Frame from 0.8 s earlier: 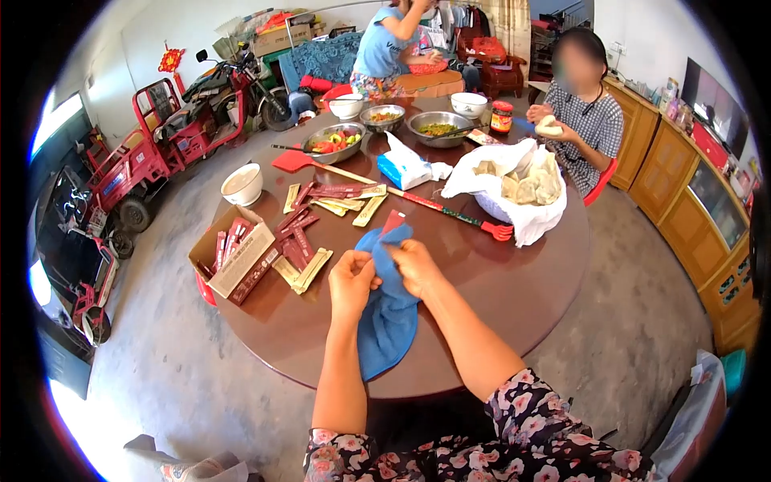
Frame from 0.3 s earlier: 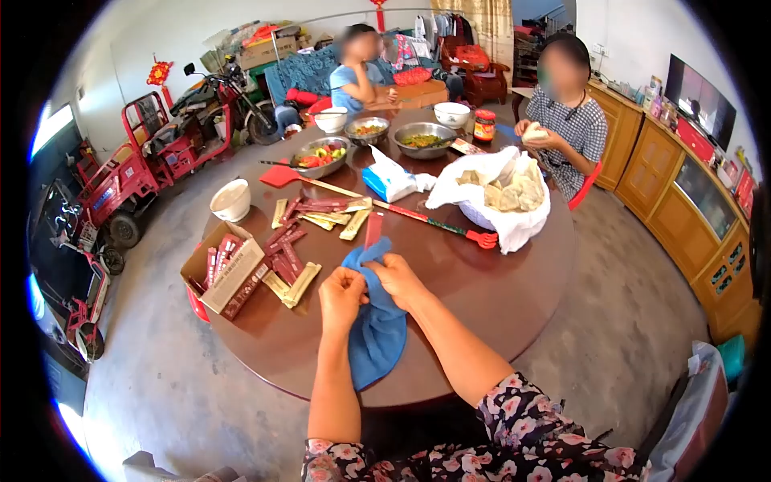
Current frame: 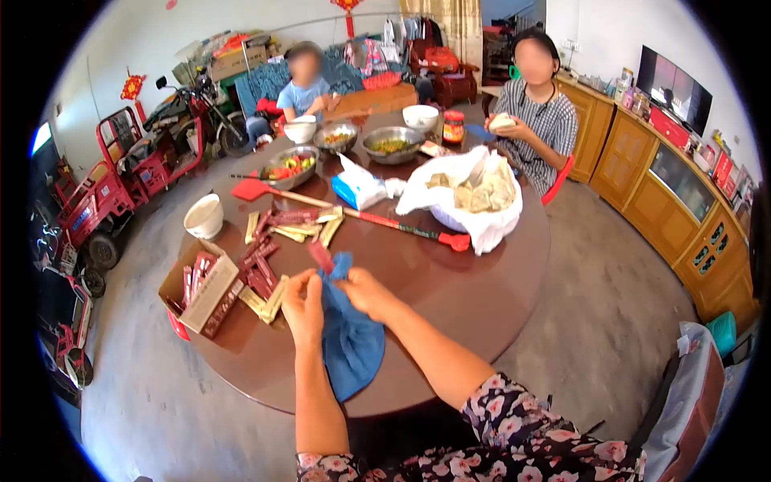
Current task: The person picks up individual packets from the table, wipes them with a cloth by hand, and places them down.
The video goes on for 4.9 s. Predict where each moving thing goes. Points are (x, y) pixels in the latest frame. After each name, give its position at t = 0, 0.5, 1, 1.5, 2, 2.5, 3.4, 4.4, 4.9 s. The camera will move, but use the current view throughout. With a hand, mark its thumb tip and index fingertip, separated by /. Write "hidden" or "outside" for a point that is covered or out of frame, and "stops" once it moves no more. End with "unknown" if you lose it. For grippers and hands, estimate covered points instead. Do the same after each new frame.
dark red stick packet: (322, 259) (294, 276) (301, 268) (302, 264) (303, 265) (288, 265) (349, 250) (339, 279) (324, 256)
left hand: (315, 278)/(314, 277) (296, 277)/(306, 277) (312, 278)/(323, 277) (315, 277)/(323, 273) (314, 279)/(325, 280) (292, 279)/(301, 272) (342, 289)/(327, 259) (329, 288)/(327, 270) (315, 280)/(320, 274)
right hand: (333, 281)/(329, 288) (321, 298)/(328, 312) (326, 291)/(322, 301) (324, 283)/(319, 291) (327, 290)/(322, 295) (337, 269)/(332, 282) (349, 261)/(347, 268) (361, 248)/(357, 256) (379, 233)/(361, 244)

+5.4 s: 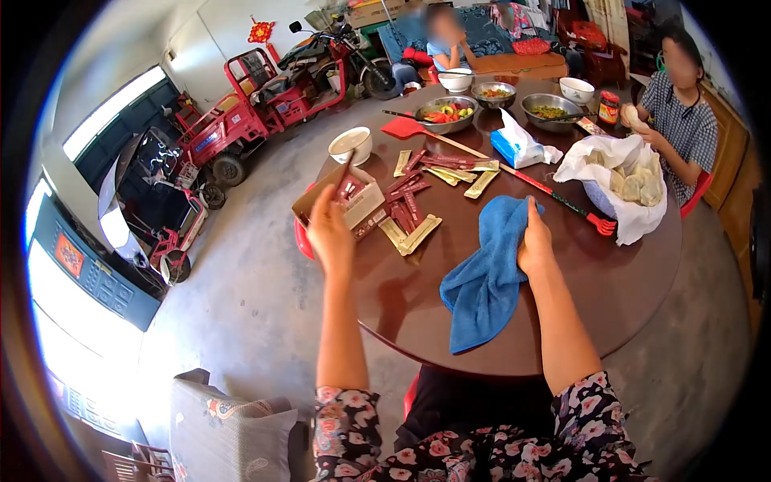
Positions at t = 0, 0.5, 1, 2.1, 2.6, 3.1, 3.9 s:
dark red stick packet: (412, 210) (412, 210) (434, 200) (456, 191) (484, 210) (495, 211) (509, 198)
left hand: (334, 203)/(332, 189) (402, 209)/(400, 199) (444, 217)/(442, 211) (445, 205)/(443, 195) (468, 222)/(469, 211) (479, 224)/(478, 211) (490, 233)/(488, 238)
right hand: (533, 196)/(509, 204) (532, 195)/(509, 204) (531, 194)/(508, 204) (527, 197)/(506, 204) (495, 225)/(487, 230) (507, 210)/(502, 220) (500, 227)/(501, 227)

